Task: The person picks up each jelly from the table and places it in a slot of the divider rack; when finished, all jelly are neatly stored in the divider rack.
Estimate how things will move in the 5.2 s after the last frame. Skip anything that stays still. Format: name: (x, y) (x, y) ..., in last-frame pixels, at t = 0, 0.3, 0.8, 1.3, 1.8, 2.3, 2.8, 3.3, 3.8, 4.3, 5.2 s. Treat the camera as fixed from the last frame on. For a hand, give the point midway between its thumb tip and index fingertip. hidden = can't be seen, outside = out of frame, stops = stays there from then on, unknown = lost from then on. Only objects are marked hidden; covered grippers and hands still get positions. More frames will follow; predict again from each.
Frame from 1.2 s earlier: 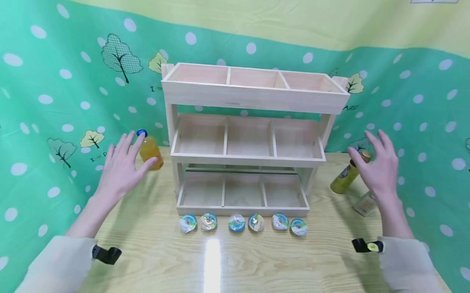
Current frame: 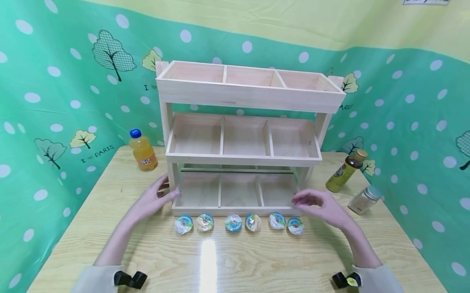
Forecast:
white jelly cup with blue lid: (295, 225) (295, 225) (295, 226) (295, 226) (298, 227) (283, 206) (252, 190) (222, 177) (201, 180) (190, 188) (189, 186)
right hand: (295, 205) (291, 219) (290, 228) (291, 232) (293, 233) (278, 210) (247, 192) (216, 179) (194, 182) (183, 189) (190, 184)

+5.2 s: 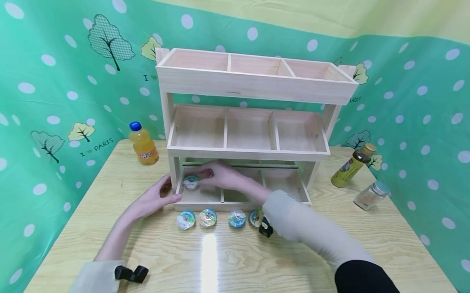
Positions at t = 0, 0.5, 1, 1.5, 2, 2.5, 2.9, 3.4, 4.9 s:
white jelly cup with blue lid: (281, 217) (281, 217) (281, 217) (281, 217) (281, 217) (281, 217) (280, 217) (281, 219) (211, 183)
right hand: (192, 179) (232, 186) (269, 204) (286, 214) (280, 220) (279, 220) (278, 220) (278, 220) (206, 185)

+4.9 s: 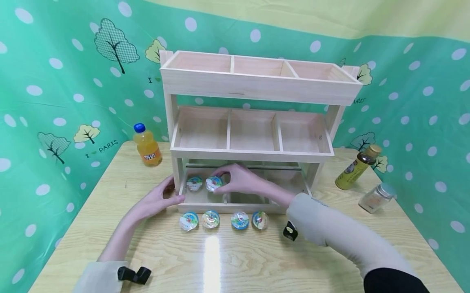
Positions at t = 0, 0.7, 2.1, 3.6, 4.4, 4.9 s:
yellow jelly cup with blue lid: (259, 220) (259, 220) (259, 220) (259, 220) (262, 218) (254, 194)
right hand: (209, 186) (204, 194) (231, 192) (253, 225) (256, 224) (248, 198)

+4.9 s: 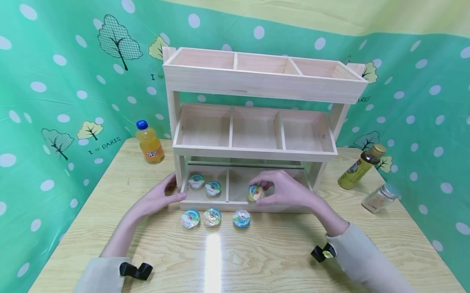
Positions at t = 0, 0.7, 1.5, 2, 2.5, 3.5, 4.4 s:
yellow jelly cup with blue lid: (256, 192) (238, 186) (237, 189) stops
right hand: (250, 197) (232, 191) (230, 194) (230, 188) (236, 200) (235, 223) (237, 223)

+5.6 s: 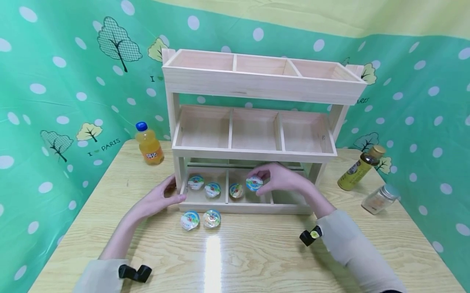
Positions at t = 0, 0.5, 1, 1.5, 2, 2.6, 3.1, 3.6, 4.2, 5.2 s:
right hand: (250, 187) (249, 185) (248, 188) (248, 189) (248, 184) (235, 195) (219, 219) (215, 225) (207, 226) (212, 225)

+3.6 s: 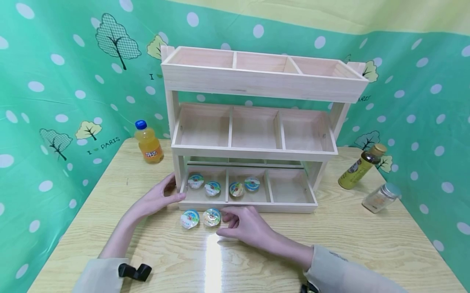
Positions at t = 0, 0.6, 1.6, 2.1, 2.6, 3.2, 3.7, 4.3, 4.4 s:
yellow jelly cup with blue lid: (211, 217) (211, 217) (216, 220) (242, 213) (280, 188) (280, 180) (277, 180) stops
right hand: (215, 224) (207, 225) (212, 224) (242, 218) (281, 192) (281, 183) (277, 184) stops

